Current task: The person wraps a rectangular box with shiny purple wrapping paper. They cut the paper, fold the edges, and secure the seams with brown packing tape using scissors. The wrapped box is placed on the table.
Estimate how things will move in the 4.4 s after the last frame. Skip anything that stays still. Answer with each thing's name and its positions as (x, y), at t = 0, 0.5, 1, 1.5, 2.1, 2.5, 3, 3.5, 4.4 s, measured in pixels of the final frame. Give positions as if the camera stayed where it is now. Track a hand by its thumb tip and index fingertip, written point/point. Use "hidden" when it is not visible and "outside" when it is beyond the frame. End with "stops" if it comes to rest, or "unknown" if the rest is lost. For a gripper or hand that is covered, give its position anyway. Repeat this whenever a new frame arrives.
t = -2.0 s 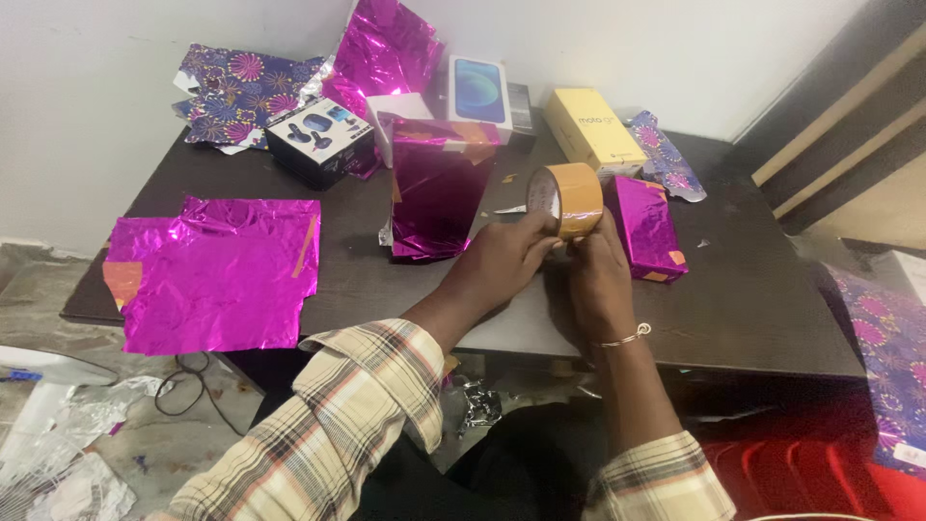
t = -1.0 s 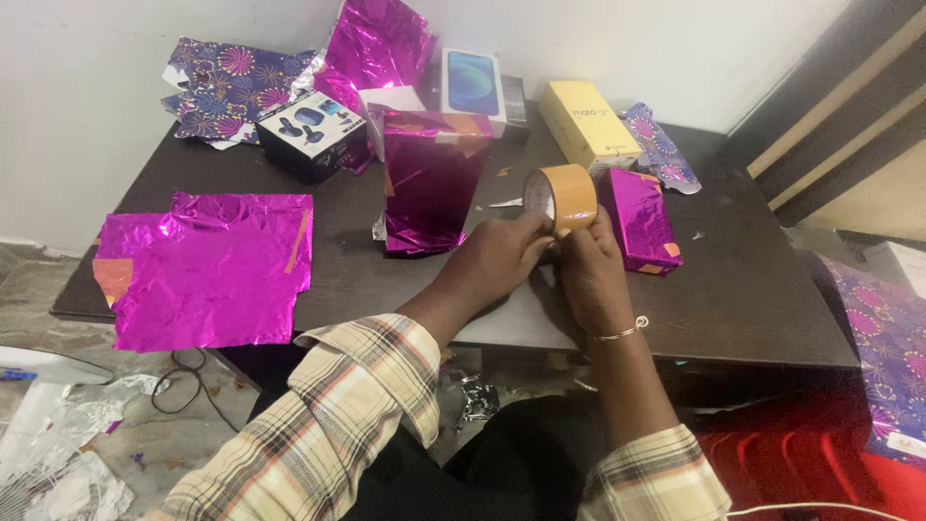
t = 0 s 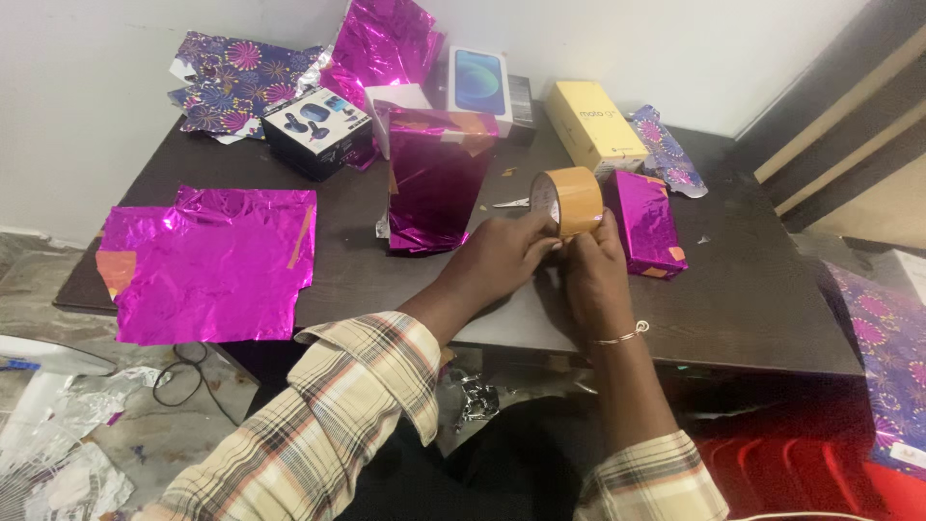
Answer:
brown packing tape roll: (566, 203) (565, 204) (565, 202) (565, 202) (558, 197) (555, 201) (556, 202) (552, 203) (543, 207)
left hand: (556, 242)/(552, 230) (552, 244)/(548, 229) (558, 245)/(552, 234) (558, 244)/(549, 235) (568, 238)/(564, 219) (561, 230)/(557, 223) (560, 230)/(557, 227) (552, 221)/(548, 227) (555, 215)/(529, 226)
right hand: (573, 230)/(573, 206) (568, 231)/(573, 210) (591, 221)/(576, 206) (589, 239)/(573, 223) (589, 237)/(563, 214) (586, 232)/(563, 215) (582, 236)/(564, 219) (578, 232)/(561, 204) (573, 232)/(580, 221)

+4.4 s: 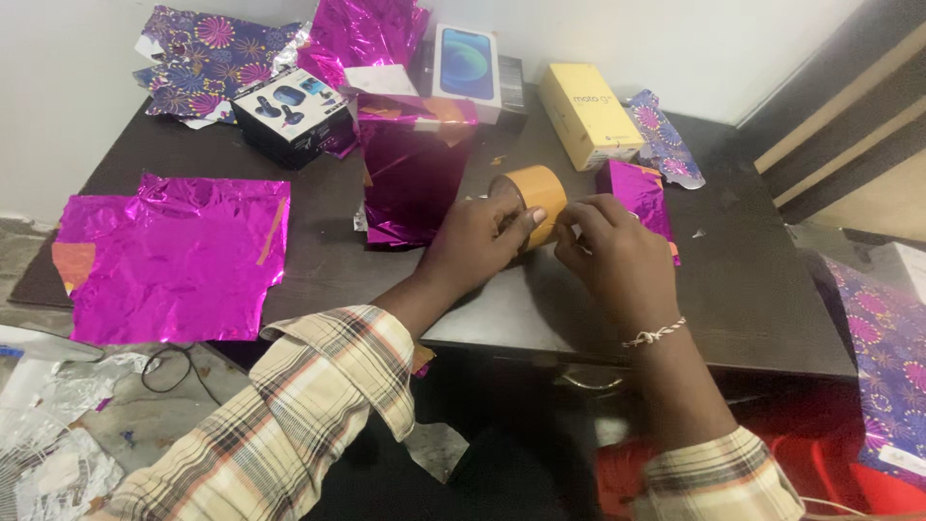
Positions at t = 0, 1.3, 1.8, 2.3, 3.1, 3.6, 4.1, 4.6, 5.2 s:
brown packing tape roll: (530, 204) (532, 229) (532, 262) (525, 259) (526, 243) (523, 246) (523, 249) (525, 253) (528, 257)
orange-handled scissors: (495, 188) (495, 188) (495, 188) (495, 188) (534, 180) (561, 215) (618, 233) (591, 247) (591, 247)
left hand: (541, 213)/(515, 224) (525, 204)/(517, 232) (543, 249)/(526, 192) (533, 231)/(540, 209) (536, 204)/(534, 191) (531, 221)/(522, 203) (533, 218)/(526, 209) (538, 220)/(532, 210) (538, 229)/(538, 221)
right hand: (561, 231)/(568, 220) (552, 240)/(556, 227) (554, 226)/(561, 210) (538, 222)/(583, 185) (549, 195)/(536, 177) (562, 222)/(573, 221) (621, 266)/(638, 240) (606, 279)/(632, 246) (608, 276)/(625, 239)

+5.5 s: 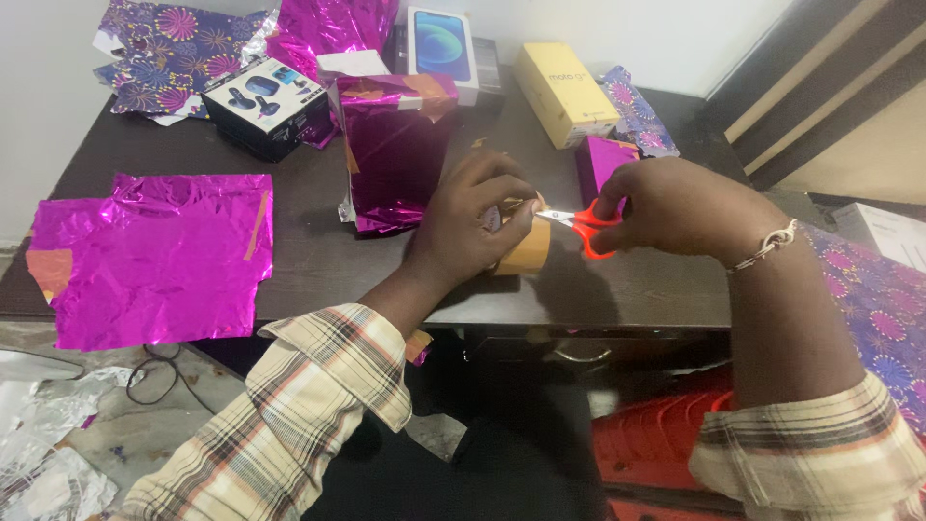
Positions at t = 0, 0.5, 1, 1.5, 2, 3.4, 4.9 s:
orange-handled scissors: (580, 223) (581, 215) (571, 199) (559, 234) (559, 234) (559, 234) hidden
large box wrapped in shiny purple paper: (395, 152) (395, 152) (395, 152) (395, 152) (395, 152) (395, 152) (394, 176)
cut piece of brown tape: hidden hidden hidden (540, 191) (542, 191) (496, 178) (431, 114)
left hand: (533, 208)/(529, 200) (532, 199)/(528, 190) (534, 207)/(529, 184) (533, 217)/(530, 188) (540, 216)/(534, 186) (494, 190)/(477, 183) (406, 118)/(404, 97)
right hand: (594, 250)/(603, 221) (593, 235)/(599, 216) (581, 214)/(594, 204) (558, 196)/(557, 180) (554, 190)/(561, 170) (517, 174)/(545, 128) (439, 128)/(476, 115)

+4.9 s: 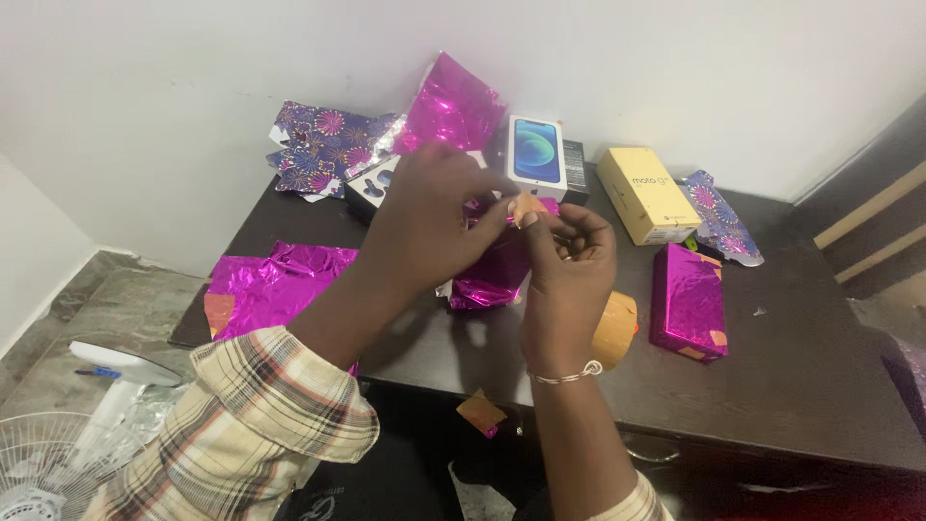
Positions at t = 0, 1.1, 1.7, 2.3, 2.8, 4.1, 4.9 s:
large box wrapped in shiny purple paper: (495, 260) (495, 264) (501, 265) (503, 260) (507, 252) (458, 259) (442, 247)
left hand: (507, 211)/(508, 194) (514, 233)/(507, 207) (515, 231)/(510, 204) (511, 236)/(508, 204) (455, 213)/(441, 158) (407, 269)/(392, 223) (468, 251)/(451, 161)
right hand: (531, 218)/(563, 208) (528, 218)/(553, 217) (529, 224)/(559, 203) (547, 244)/(584, 199) (532, 236)/(557, 201) (472, 271)/(507, 239) (474, 276)/(562, 225)

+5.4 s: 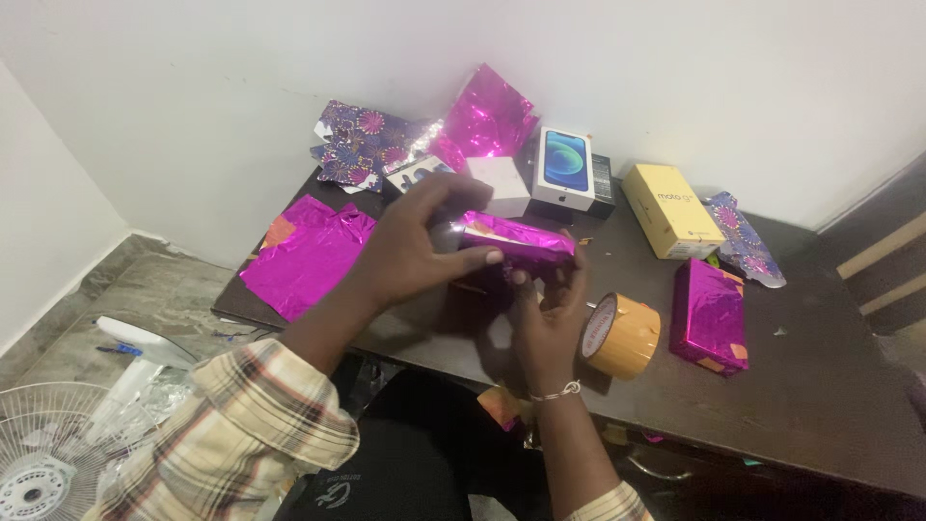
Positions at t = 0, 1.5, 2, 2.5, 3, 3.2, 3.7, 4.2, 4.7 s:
large box wrapped in shiny purple paper: (514, 255) (503, 256) stops
left hand: (496, 259)/(485, 194) (479, 251)/(478, 218) (490, 249)/(475, 218) (485, 225)/(475, 220) (484, 216)/(475, 202) (485, 213)/(483, 198) (484, 212)/(485, 202) (489, 224)/(482, 207) (493, 224)/(476, 184)
right hand: (517, 273)/(562, 233) (502, 277)/(519, 227) (506, 237)/(515, 222) (503, 232)/(519, 216) (512, 220)/(530, 201) (524, 208)/(526, 202) (529, 219)/(533, 201) (533, 243)/(541, 222) (493, 227)/(490, 196)

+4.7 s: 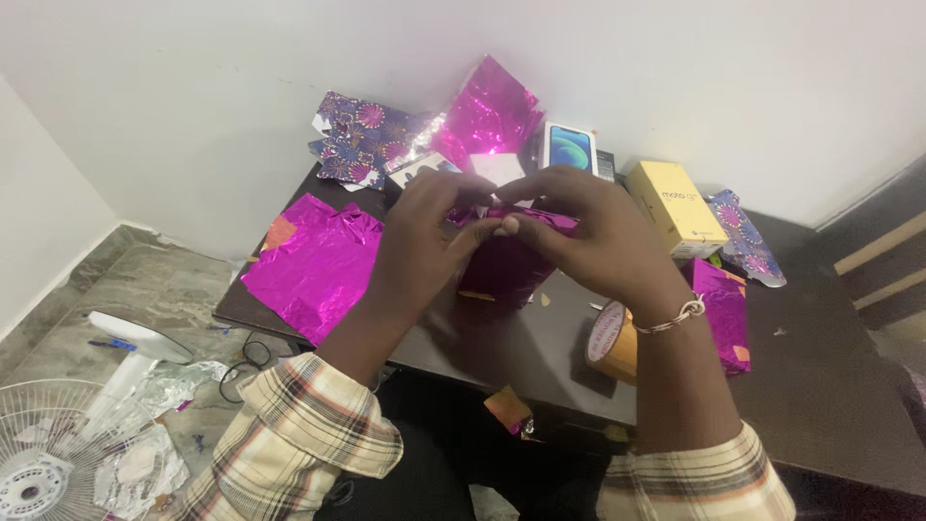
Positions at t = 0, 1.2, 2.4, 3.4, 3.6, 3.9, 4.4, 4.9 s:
left hand: (505, 225)/(489, 184) (501, 228)/(492, 209) (499, 218)/(491, 217) (488, 207)/(482, 218) (501, 226)/(489, 221) (499, 225)/(488, 211) (491, 211)/(483, 205) (491, 216)/(469, 222)
right hand: (506, 229)/(502, 197) (508, 217)/(511, 205) (510, 221)/(514, 219) (516, 218)/(525, 198) (515, 216)/(521, 195) (518, 215)/(528, 197) (513, 216)/(507, 209) (505, 218)/(502, 208)

